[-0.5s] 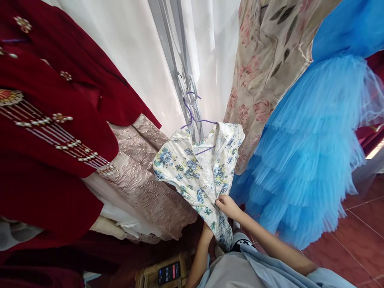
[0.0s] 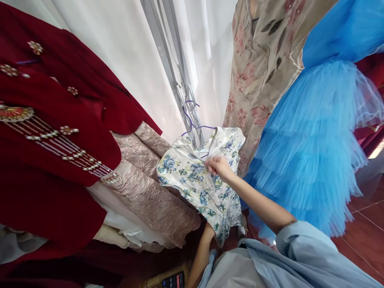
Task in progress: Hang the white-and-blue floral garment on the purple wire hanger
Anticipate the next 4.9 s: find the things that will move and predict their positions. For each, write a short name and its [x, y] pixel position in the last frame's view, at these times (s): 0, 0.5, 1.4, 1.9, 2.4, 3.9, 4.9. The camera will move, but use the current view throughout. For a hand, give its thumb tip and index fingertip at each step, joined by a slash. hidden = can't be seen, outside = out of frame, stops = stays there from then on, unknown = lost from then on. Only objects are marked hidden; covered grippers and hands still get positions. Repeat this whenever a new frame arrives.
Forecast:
white-and-blue floral garment: [205, 182] [203, 175] [205, 159] [204, 174] [226, 182] [197, 160] hidden
purple wire hanger: [198, 134] [198, 134] [198, 134] [198, 134] [198, 134] [192, 129] hidden
left hand: [223, 213]/[223, 212] [195, 199]/[198, 201] [181, 127]/[185, 126] unknown
right hand: [205, 162]/[209, 169] [195, 132]/[197, 138] [202, 163]/[206, 168] [203, 191]/[206, 194] [200, 202]/[197, 186] [222, 130]/[222, 130] [236, 241]/[203, 230]

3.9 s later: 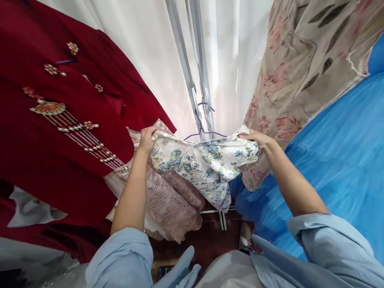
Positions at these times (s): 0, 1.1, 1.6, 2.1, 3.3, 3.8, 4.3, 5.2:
white-and-blue floral garment: [204, 166] hidden hidden [207, 184] [212, 184] [209, 184] [209, 183] [212, 185]
purple wire hanger: [203, 134] hidden hidden [205, 147] stops
right hand: [236, 138]/[236, 138] [229, 280]/[195, 251] [238, 260]/[222, 251] [215, 209]/[215, 203] [217, 200]/[217, 207] [209, 141]/[208, 151] [212, 168]/[212, 163] [213, 140]/[213, 139]

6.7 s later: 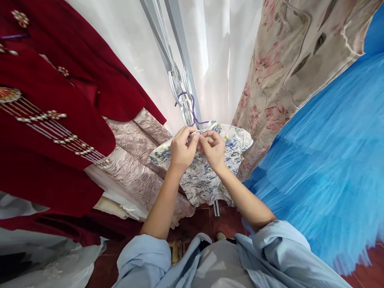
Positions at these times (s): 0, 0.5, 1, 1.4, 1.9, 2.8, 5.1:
white-and-blue floral garment: [201, 168] [203, 176] [195, 171] [193, 170] [208, 194] [222, 213] [193, 170]
left hand: [198, 135]/[198, 137] [192, 131]/[193, 134] [135, 139]/[140, 143] [136, 154]/[142, 157] [195, 185]/[198, 188] [169, 222]/[168, 219] [143, 151]/[164, 146]
right hand: [200, 135]/[203, 138] [194, 148]/[198, 151] [198, 183]/[200, 186] [196, 189]/[199, 191] [192, 194]/[189, 187] unknown

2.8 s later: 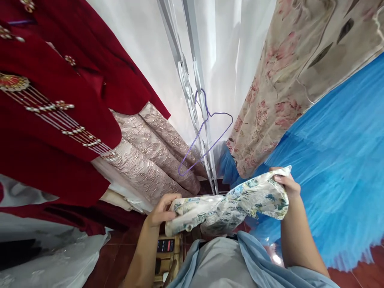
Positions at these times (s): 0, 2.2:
white-and-blue floral garment: [228, 206] [199, 164]
left hand: [176, 213]/[174, 211] [150, 144]/[170, 139]

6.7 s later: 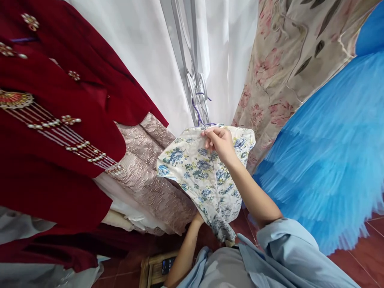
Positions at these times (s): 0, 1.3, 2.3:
white-and-blue floral garment: [207, 174] [206, 172] [234, 195]
left hand: [211, 203]/[210, 200] [151, 162]/[157, 157] [199, 207]/[200, 209]
right hand: [204, 131]/[201, 138] [207, 188]/[206, 191] unknown

